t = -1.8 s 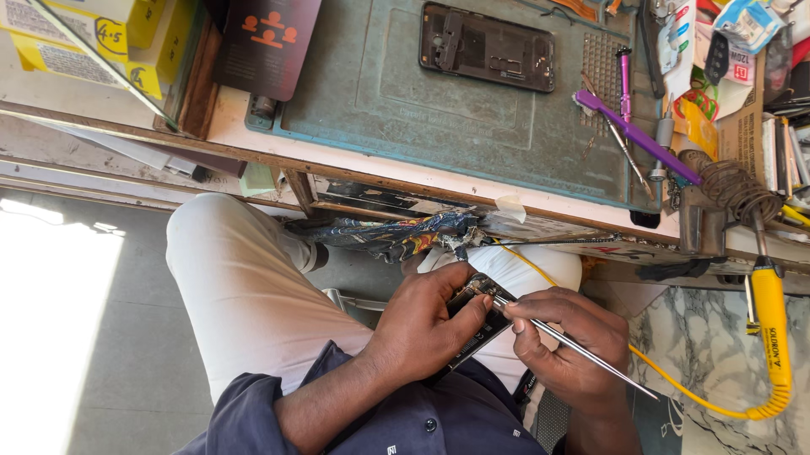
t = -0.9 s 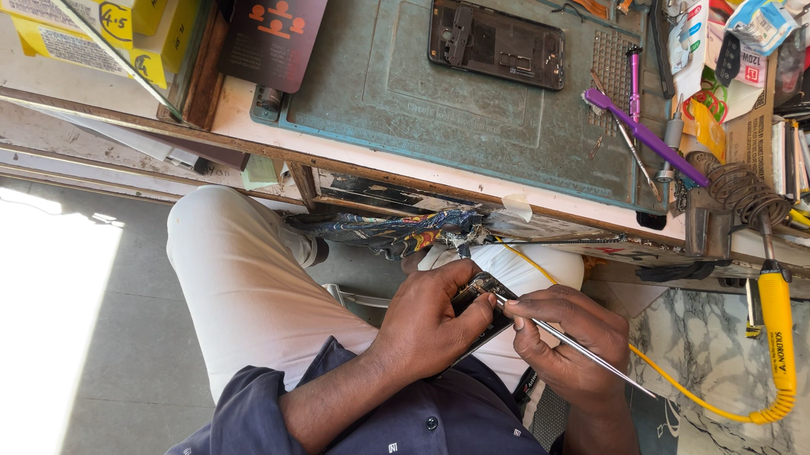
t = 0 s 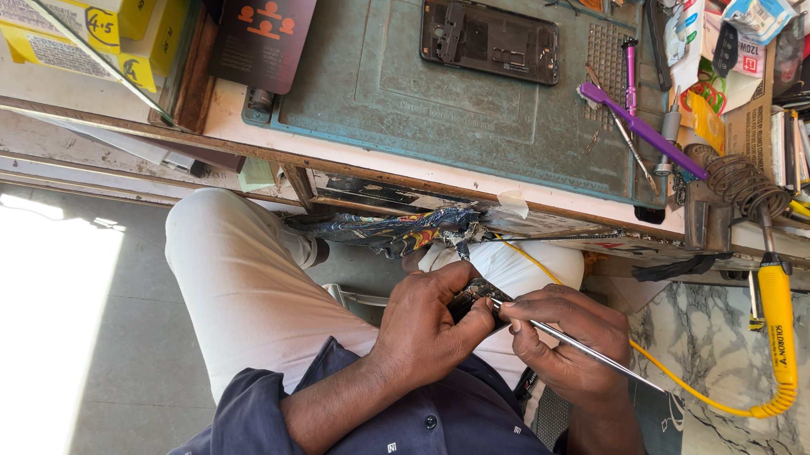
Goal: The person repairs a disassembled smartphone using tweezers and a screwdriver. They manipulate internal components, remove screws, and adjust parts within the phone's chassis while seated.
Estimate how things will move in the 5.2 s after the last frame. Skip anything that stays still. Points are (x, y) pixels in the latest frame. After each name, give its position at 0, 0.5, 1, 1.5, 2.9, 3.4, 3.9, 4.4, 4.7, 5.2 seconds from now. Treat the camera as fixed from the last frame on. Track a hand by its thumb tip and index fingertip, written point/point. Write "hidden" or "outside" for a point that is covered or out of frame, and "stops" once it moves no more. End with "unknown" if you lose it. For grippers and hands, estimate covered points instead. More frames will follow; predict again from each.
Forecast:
long silver tweezers: (578, 346) (574, 346) (571, 338) (582, 345) (542, 342) (561, 321) (562, 319) (557, 321) (553, 328) (544, 332)
left hand: (488, 304)/(467, 309) (482, 306)/(459, 309) (482, 300)/(466, 300) (481, 301)/(474, 299) (474, 308)/(482, 308) (480, 292)/(493, 275) (476, 288)/(490, 274) (477, 286)/(486, 278) (474, 283)/(483, 283) (469, 284)/(478, 284)
right hand: (513, 322)/(513, 304) (511, 321)/(504, 305) (516, 313)/(518, 300) (535, 312)/(527, 295) (490, 314)/(500, 295) (518, 290)/(524, 276) (518, 288)/(525, 274) (517, 293)/(522, 278) (509, 298)/(516, 282) (499, 303)/(507, 287)

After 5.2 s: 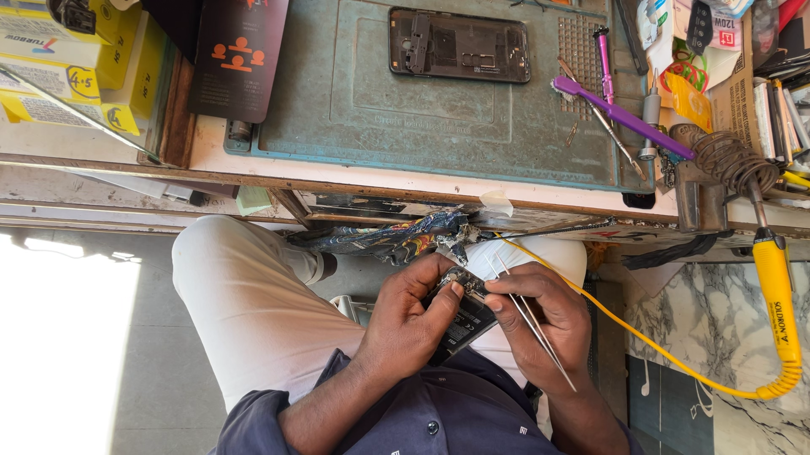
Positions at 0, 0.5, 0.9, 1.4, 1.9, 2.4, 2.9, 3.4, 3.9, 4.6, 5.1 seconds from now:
opened smartphone with exposed battery: (463, 320) (465, 320) (461, 321) (455, 323) (456, 324) (456, 323) (457, 322) (456, 322) (456, 321) (451, 324) (448, 327)
long silver tweezers: (534, 326) (537, 323) (536, 321) (529, 322) (530, 321) (532, 315) (536, 311) (535, 309) (533, 298) (535, 317) (530, 321)
left hand: (458, 287)/(467, 286) (463, 286)/(470, 281) (462, 286)/(470, 281) (458, 280)/(462, 285) (461, 280)/(463, 287) (461, 282)/(472, 279) (463, 291)/(467, 280) (459, 287)/(467, 280) (461, 285)/(471, 277) (457, 285)/(460, 280) (420, 272)/(454, 267)
right hand: (487, 302)/(493, 285) (492, 299)/(497, 282) (492, 296)/(496, 281) (482, 300)/(484, 284) (485, 297)/(485, 283) (489, 294)/(489, 280) (491, 289)/(492, 275) (492, 288)/(493, 274) (496, 279)/(496, 262) (499, 301)/(504, 277) (490, 307)/(495, 290)

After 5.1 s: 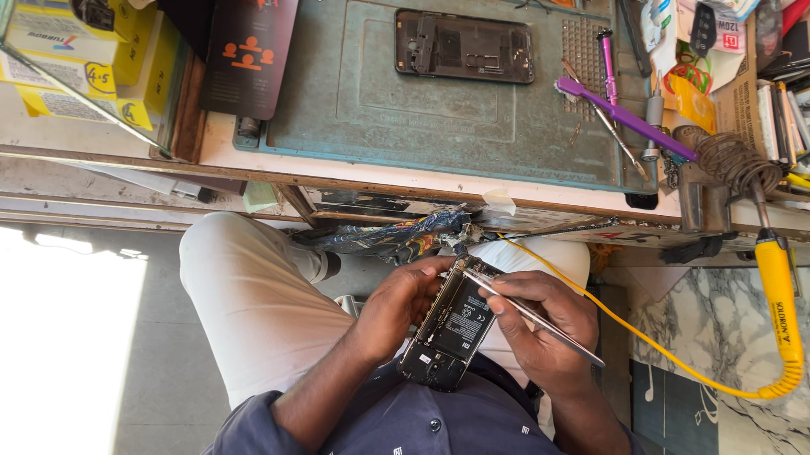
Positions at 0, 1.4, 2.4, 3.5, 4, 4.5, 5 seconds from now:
long silver tweezers: (534, 317) (528, 291) (537, 298) (533, 320) (526, 316) (552, 326) (518, 351)
left hand: (425, 269)/(460, 264) (412, 344)/(445, 313) (430, 293)/(428, 325) (435, 292)/(450, 293) (436, 289)/(449, 302) (431, 282)/(432, 310) (429, 285)/(425, 308)
right hand: (494, 303)/(499, 286) (491, 275)/(490, 258) (498, 282)/(495, 269) (491, 300)/(491, 285) (485, 294)/(483, 273) (511, 293)/(505, 264) (473, 328)/(476, 312)

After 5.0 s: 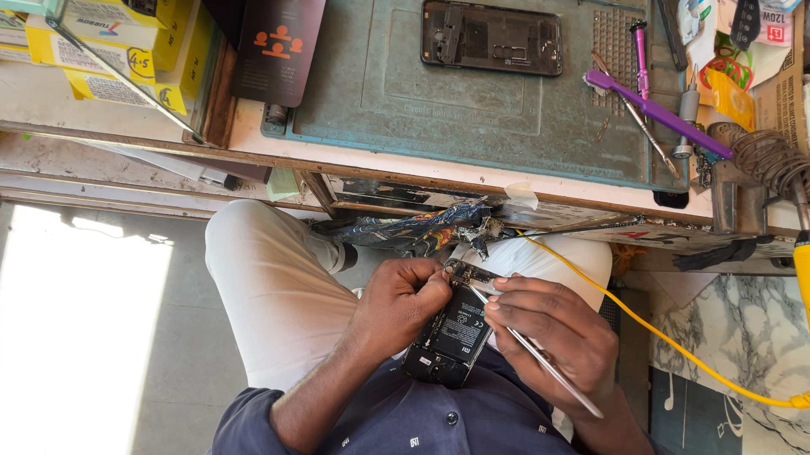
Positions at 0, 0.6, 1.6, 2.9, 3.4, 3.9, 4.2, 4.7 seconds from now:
long silver tweezers: (534, 350) (523, 348) (528, 342) (519, 335) (521, 329) stops
right hand: (488, 325)/(492, 310) (481, 323)/(484, 306) (486, 318)/(487, 303) (475, 309)/(477, 296) stops

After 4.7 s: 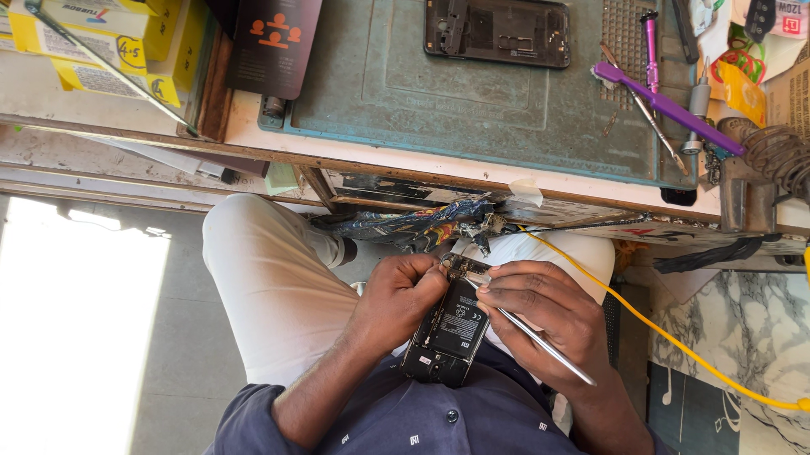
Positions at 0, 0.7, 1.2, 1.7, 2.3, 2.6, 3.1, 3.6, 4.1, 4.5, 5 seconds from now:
opened smartphone with exposed battery: (451, 321) (450, 321) (450, 320) (446, 310) (434, 304) (433, 302) (441, 303) (448, 307) (449, 310) (453, 315) (459, 318)
long silver tweezers: (528, 330) (510, 298) (508, 296) (613, 109) (492, 19) (500, 14) (618, 46) (525, 280) (513, 292) (513, 305) (549, 295)
small black speaker cover: (453, 25) (453, 25) (453, 25) (453, 25) (475, 20) (476, 13) (555, 5) (470, 247) (462, 253) (467, 258) (472, 266)
left hand: (441, 273)/(443, 298) (439, 268)/(459, 283) (444, 274)/(459, 289) (426, 257)/(443, 273) (407, 250)/(431, 258) (405, 248)/(429, 256) (416, 249)/(437, 263) (434, 258)/(452, 257) (444, 264)/(462, 251) (447, 266)/(467, 260) (446, 263)/(440, 292)
right hand: (485, 311)/(487, 294) (473, 284)/(472, 258) (476, 284)/(475, 260) (555, 80)/(561, 57) (489, 32)/(474, 15) (485, 27)/(484, 10) (550, 40)/(580, 37) (480, 270)/(498, 265) (474, 278)/(491, 275) (476, 284)/(491, 279) (495, 280)/(515, 268)

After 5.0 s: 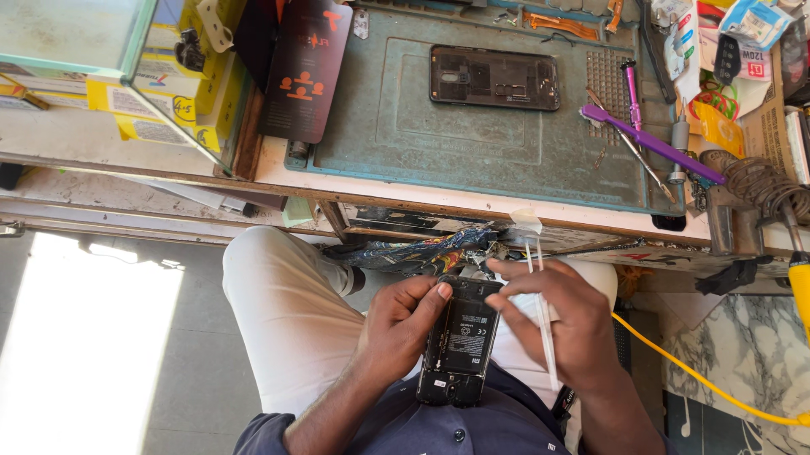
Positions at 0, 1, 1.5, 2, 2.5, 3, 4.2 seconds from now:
opened smartphone with exposed battery: (461, 341) (452, 334) (483, 293) (490, 286) (484, 236) (485, 162) (485, 160)
long silver tweezers: (543, 313) (545, 349) (563, 315) (583, 307) (600, 300) (591, 301) (581, 301)
small black speaker cover: (471, 289) (463, 294) (506, 266) (532, 266) (535, 237) (548, 170) (544, 166)
left hand: (445, 288)/(442, 317) (440, 283)/(453, 285) (498, 269)/(491, 259) (528, 339)/(525, 242) (492, 279)/(533, 201) (504, 209)/(545, 140) (510, 195)/(542, 136)
right hand: (491, 302)/(509, 289) (487, 317)/(491, 316) (511, 302)/(512, 266) (531, 287)/(538, 260) (568, 267)/(556, 247) (558, 273)/(552, 258) (548, 273)/(539, 264)

